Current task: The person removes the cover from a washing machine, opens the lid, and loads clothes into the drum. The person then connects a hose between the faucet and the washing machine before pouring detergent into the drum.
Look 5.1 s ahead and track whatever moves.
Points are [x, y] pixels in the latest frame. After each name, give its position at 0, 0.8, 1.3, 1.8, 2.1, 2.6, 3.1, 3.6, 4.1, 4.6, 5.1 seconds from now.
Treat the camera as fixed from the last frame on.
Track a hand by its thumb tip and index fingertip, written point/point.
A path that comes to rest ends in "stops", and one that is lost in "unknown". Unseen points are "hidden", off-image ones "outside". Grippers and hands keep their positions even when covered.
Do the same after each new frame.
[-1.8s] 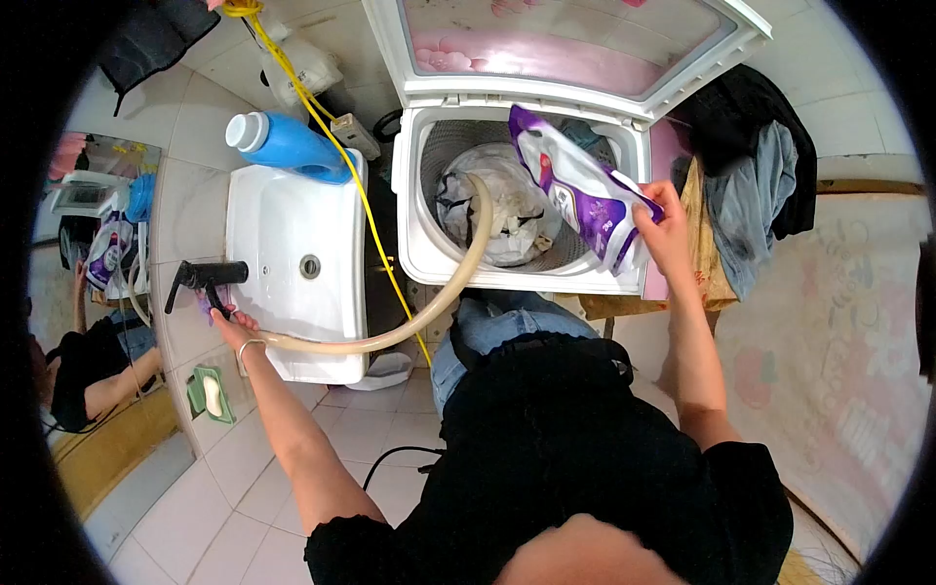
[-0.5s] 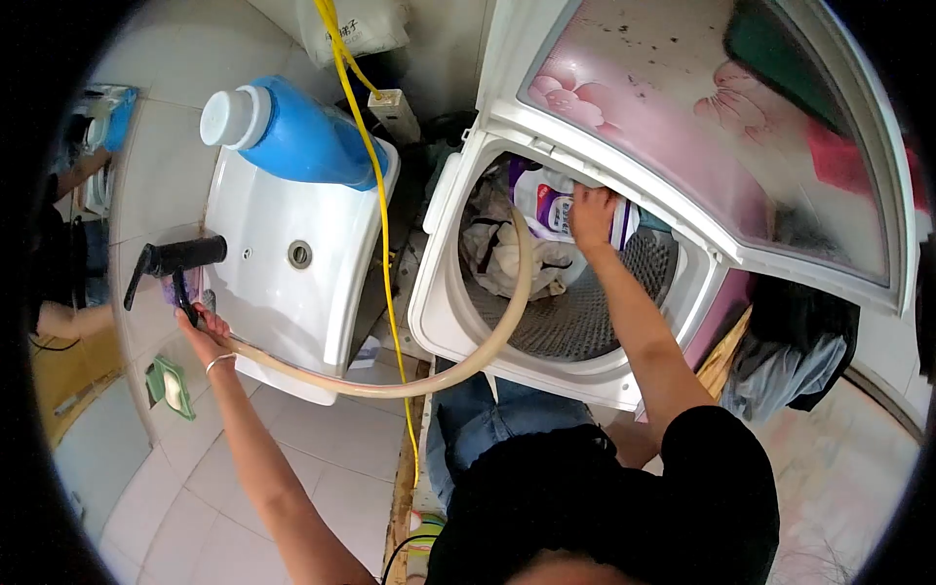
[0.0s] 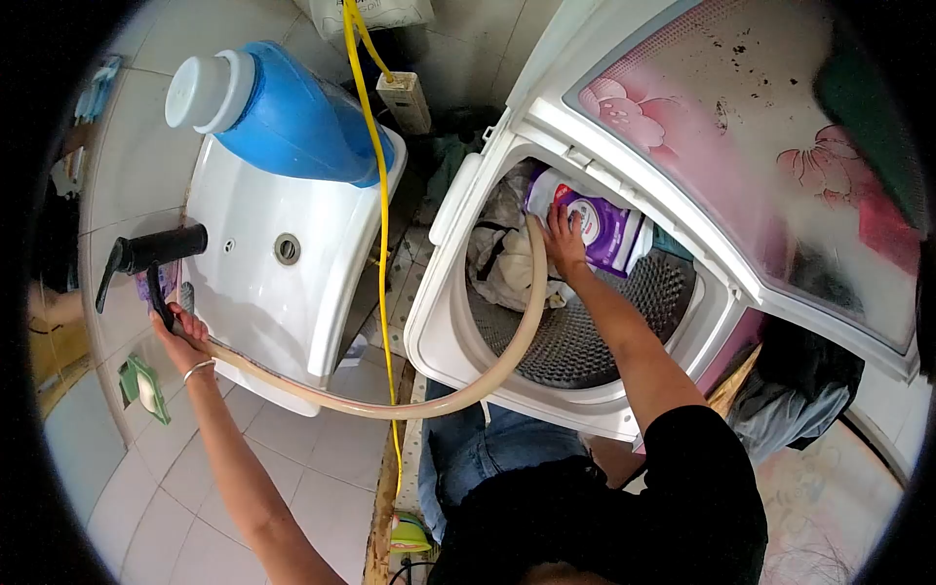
purple and white detergent pouch: [591, 225] [577, 209] [562, 214] [571, 214] stops
right hand: [552, 241]/[538, 216] [535, 227]/[527, 207] [500, 235]/[494, 214] [530, 218]/[528, 200] [529, 227]/[524, 206] [527, 226]/[524, 207] [528, 228]/[527, 209] [533, 228]/[531, 209] stops

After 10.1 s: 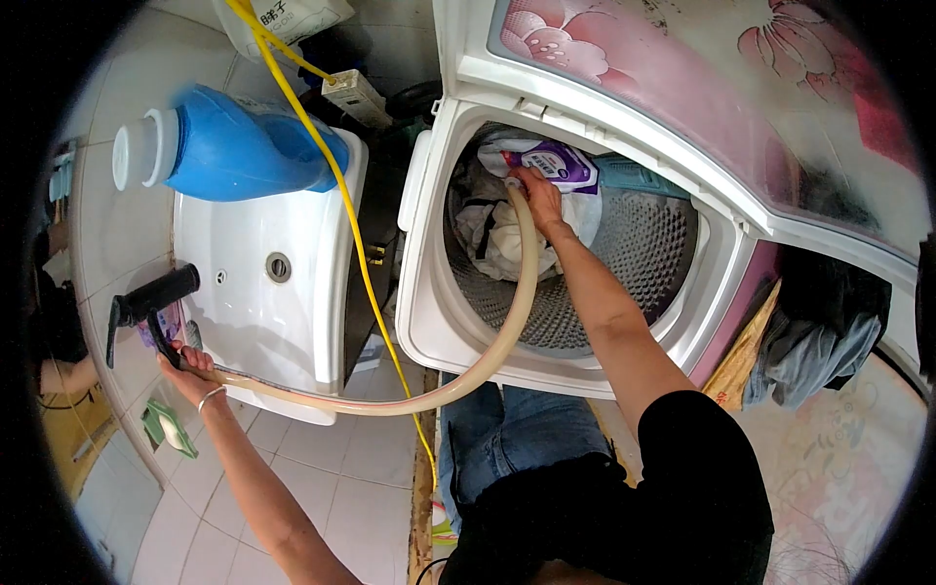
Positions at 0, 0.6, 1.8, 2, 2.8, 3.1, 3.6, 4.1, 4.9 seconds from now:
purple and white detergent pouch: [554, 173] [550, 172] [567, 170] [570, 169] [580, 221] [611, 267] [682, 443] [595, 292] [597, 247]
beige rubber hose: [433, 399] [443, 394] [444, 388] [428, 390] [415, 384] [415, 382] [413, 379] [408, 379] [412, 392]
right hand: [516, 189]/[514, 175] [523, 185]/[516, 172] [561, 193]/[550, 175] [570, 186]/[561, 172] [651, 203]/[648, 195] [683, 275]/[676, 268] [822, 448]/[821, 445] [601, 307]/[596, 291] [573, 280]/[575, 275]

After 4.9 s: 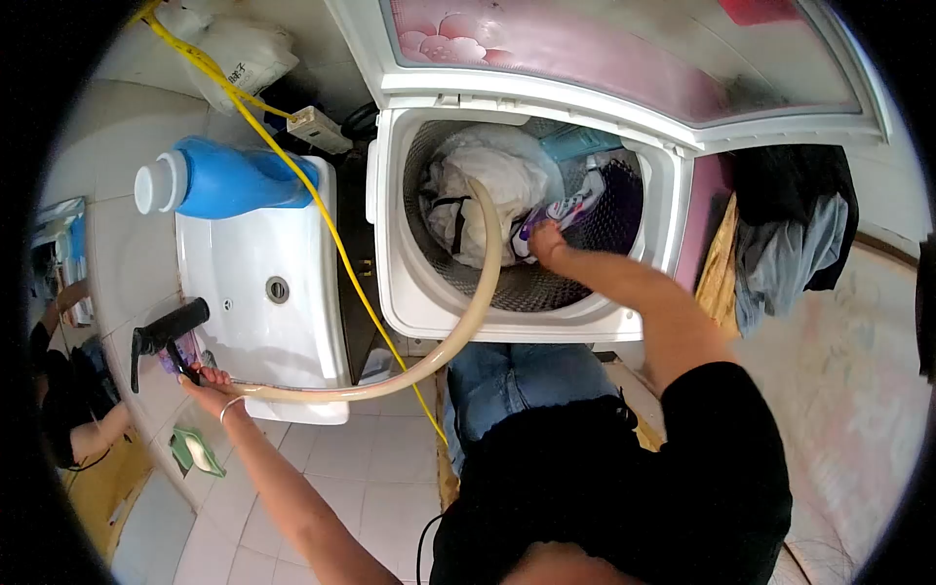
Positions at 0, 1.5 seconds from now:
purple and white detergent pouch: [559, 214] [663, 357]
right hand: [544, 248]/[545, 244] [685, 353]/[699, 352]

